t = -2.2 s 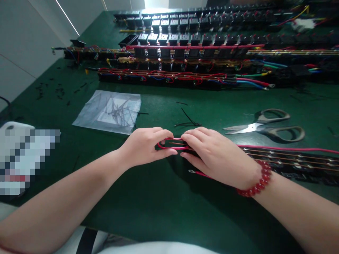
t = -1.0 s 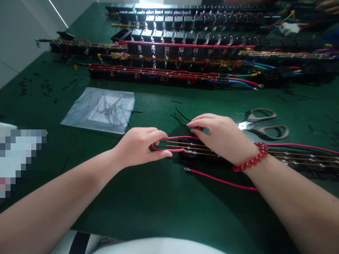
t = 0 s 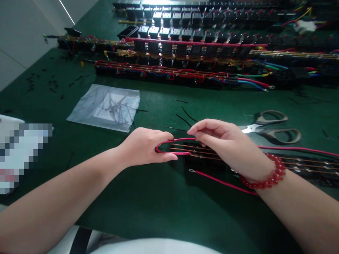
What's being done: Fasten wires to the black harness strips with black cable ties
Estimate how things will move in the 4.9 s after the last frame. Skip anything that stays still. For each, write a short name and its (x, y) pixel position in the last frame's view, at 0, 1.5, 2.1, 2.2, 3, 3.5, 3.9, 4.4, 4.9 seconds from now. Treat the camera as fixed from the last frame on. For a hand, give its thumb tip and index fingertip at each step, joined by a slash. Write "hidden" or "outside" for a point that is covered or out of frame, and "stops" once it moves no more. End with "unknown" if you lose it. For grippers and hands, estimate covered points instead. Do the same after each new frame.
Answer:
black harness strip with red wire: (275, 161) (267, 162) (274, 166) (273, 165) (269, 164) (249, 161) stops
black cable tie: (179, 129) (169, 131) (169, 132) (169, 131) (171, 135) (169, 135) (172, 134) (173, 139) (165, 133)
left hand: (176, 156)/(171, 141) (177, 158)/(173, 142) (175, 156)/(172, 143) (174, 155)/(170, 144) (173, 157)/(170, 150) (171, 143)/(172, 148) (172, 148)/(177, 149) (172, 142)/(174, 146) (164, 134)/(166, 132)
right hand: (192, 132)/(188, 135) (186, 142)/(177, 135) (193, 163)/(201, 149) (193, 161)/(202, 149) (181, 157)/(183, 154) stops

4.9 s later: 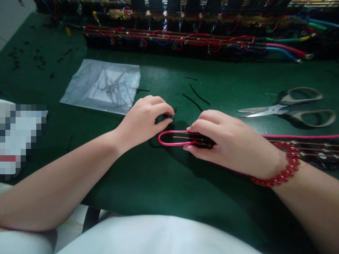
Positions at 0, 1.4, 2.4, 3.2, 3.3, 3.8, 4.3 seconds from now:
black harness strip with red wire: (276, 147) (282, 147) (280, 147) (278, 147) (278, 147) (279, 148) (284, 148)
black cable tie: (171, 116) (186, 122) (184, 126) (183, 126) (183, 126) (182, 125) (184, 123)
left hand: (169, 118)/(172, 115) (174, 122)/(175, 124) (178, 126)/(179, 129) (180, 126)/(182, 129) (179, 126)/(181, 129) (179, 125)/(180, 128) (186, 140)/(181, 125)
right hand: (190, 141)/(192, 139) (194, 129)/(192, 135) (195, 130)/(189, 133) (197, 129)/(184, 129) (196, 130)/(183, 128) (194, 129)/(181, 126) (196, 127)/(183, 126)

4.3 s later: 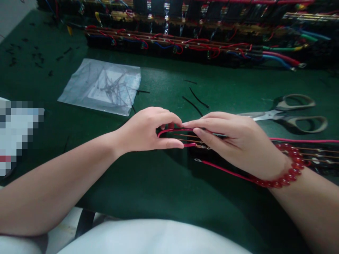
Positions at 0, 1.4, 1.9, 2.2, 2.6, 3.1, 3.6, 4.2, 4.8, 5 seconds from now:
black harness strip with red wire: (280, 152) (278, 153) (278, 152) (277, 152) (276, 152) (274, 152) stops
black cable tie: (183, 126) (193, 129) (207, 124) (209, 123) (206, 126) (195, 132) (189, 134) (188, 133) (187, 134) (185, 133)
left hand: (185, 142)/(180, 127) (179, 150)/(183, 137) (179, 151)/(184, 137) (179, 151)/(184, 137) (179, 151)/(184, 137) (179, 150)/(184, 137) (178, 149)/(182, 137) (180, 150)/(186, 134) (178, 150)/(190, 132) (178, 150)/(192, 131)
right hand: (195, 130)/(182, 128) (199, 127)/(190, 134) (205, 121)/(199, 127) (209, 118)/(201, 126) (206, 120)/(199, 129) (194, 131)/(193, 138) (192, 134)/(190, 140) (193, 134)/(192, 141) (193, 136)/(192, 143) (193, 136)/(191, 143)

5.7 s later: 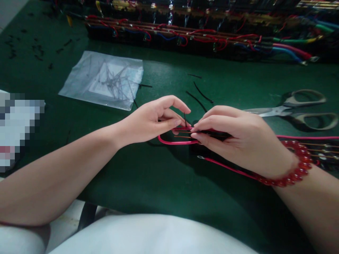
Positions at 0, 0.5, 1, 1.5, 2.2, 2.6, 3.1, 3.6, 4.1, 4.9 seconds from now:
black cable tie: (185, 121) (189, 128) (191, 127) (186, 126) (193, 124) stops
left hand: (181, 122)/(189, 114) (179, 124)/(185, 127) (181, 124)/(187, 127) (176, 127)/(179, 128) (184, 124)/(190, 129) (184, 125)/(190, 129) (185, 125)/(190, 129) (184, 125)/(189, 129) (186, 125)/(192, 127) (194, 132)/(192, 128)
right hand: (196, 132)/(193, 136) (195, 132)/(192, 136) (196, 131)/(193, 135) (189, 140)/(189, 135) (195, 130)/(194, 135) stops

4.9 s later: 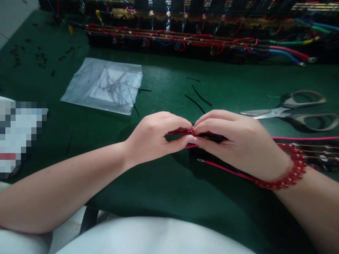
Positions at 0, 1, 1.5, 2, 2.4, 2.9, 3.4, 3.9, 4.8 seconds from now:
black harness strip with red wire: (281, 150) (280, 150) (281, 150) (282, 152) (283, 152) (285, 153) (298, 158) (309, 158) (304, 155)
black cable tie: (193, 128) (191, 130) (192, 130) (192, 130) (192, 129) (191, 129) (190, 130) (188, 129) (183, 126)
left hand: (193, 136)/(191, 131) (186, 129)/(190, 133) (181, 131)/(190, 135) (182, 132)/(190, 134) (185, 133)/(191, 134) (186, 135)/(187, 133) (190, 149)/(185, 129) (187, 148)/(183, 131) (180, 138)/(180, 127)
right hand: (193, 134)/(194, 139) (194, 135)/(192, 139) (196, 135)/(193, 142) (196, 133)/(192, 138) (198, 131)/(194, 139) (197, 131)/(195, 139) (195, 133)/(194, 140) (206, 160)/(211, 140) (206, 147)/(205, 141)

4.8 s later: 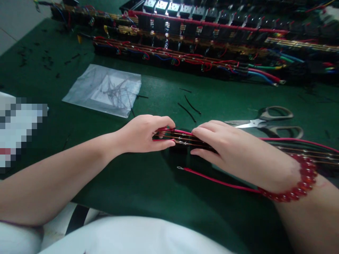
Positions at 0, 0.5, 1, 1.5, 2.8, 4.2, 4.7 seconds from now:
black harness strip with red wire: (268, 157) (258, 152) (251, 150) (246, 149) (244, 150) (241, 149) (241, 150)
left hand: (172, 141)/(172, 131) (173, 143)/(171, 134) (175, 136)/(170, 136) (174, 129)/(169, 134) (169, 129)/(169, 128) stops
right hand: (194, 149)/(194, 144) (187, 147)/(176, 135) (176, 149)/(175, 137) (176, 149)/(172, 135) stops

